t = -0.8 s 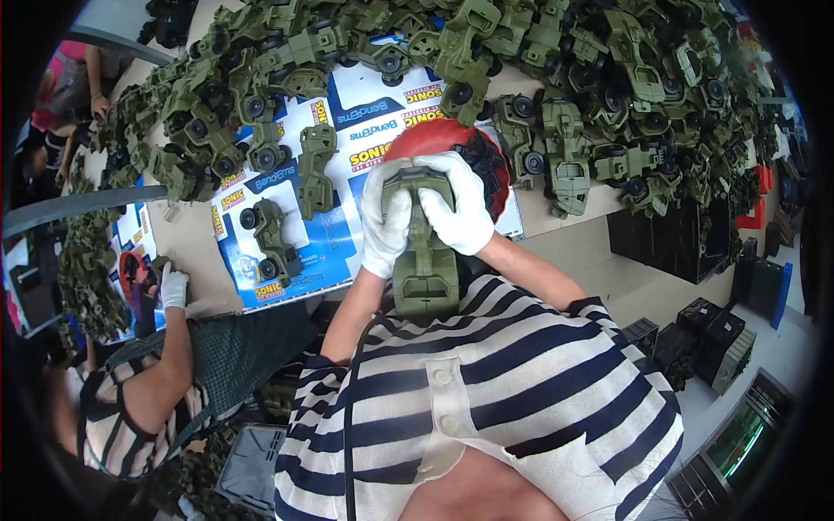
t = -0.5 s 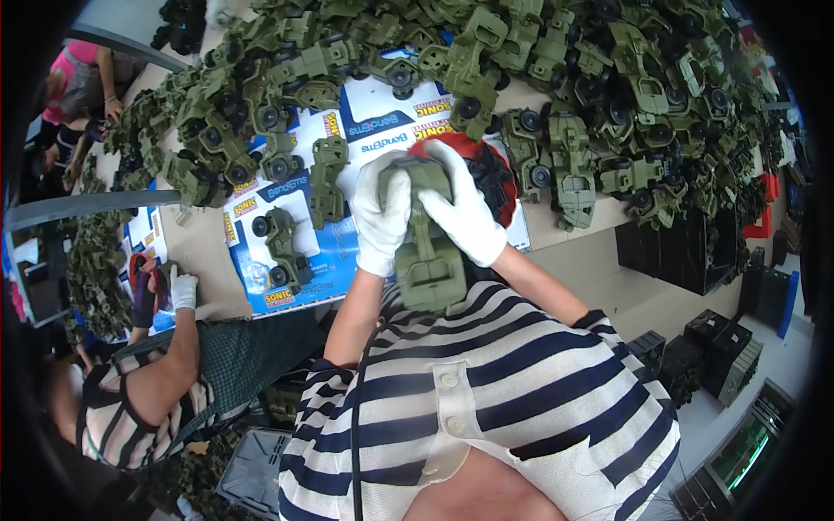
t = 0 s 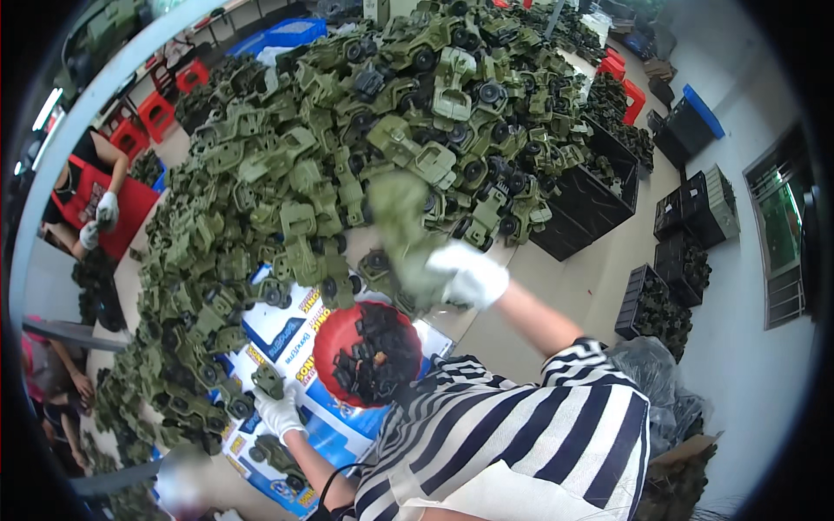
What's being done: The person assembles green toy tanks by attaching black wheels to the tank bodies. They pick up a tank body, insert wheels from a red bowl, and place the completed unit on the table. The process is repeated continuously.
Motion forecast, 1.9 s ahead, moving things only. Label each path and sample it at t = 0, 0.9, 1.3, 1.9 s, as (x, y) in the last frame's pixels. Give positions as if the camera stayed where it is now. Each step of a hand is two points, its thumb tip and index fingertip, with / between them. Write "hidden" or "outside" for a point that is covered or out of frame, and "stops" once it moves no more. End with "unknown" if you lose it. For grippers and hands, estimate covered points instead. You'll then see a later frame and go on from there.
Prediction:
green toy vehicle body: (270, 384) (266, 366) (204, 330) (214, 313)
green toy vehicle with black wheels: (278, 460) (278, 460) (287, 460) (315, 421)
left hand: (286, 391)/(250, 390) (258, 413)/(267, 381) (269, 454)/(256, 462) (309, 423)/(294, 424)
right hand: (428, 249)/(411, 239) (276, 375)/(271, 377) (199, 312)/(202, 306) (313, 316)/(318, 307)

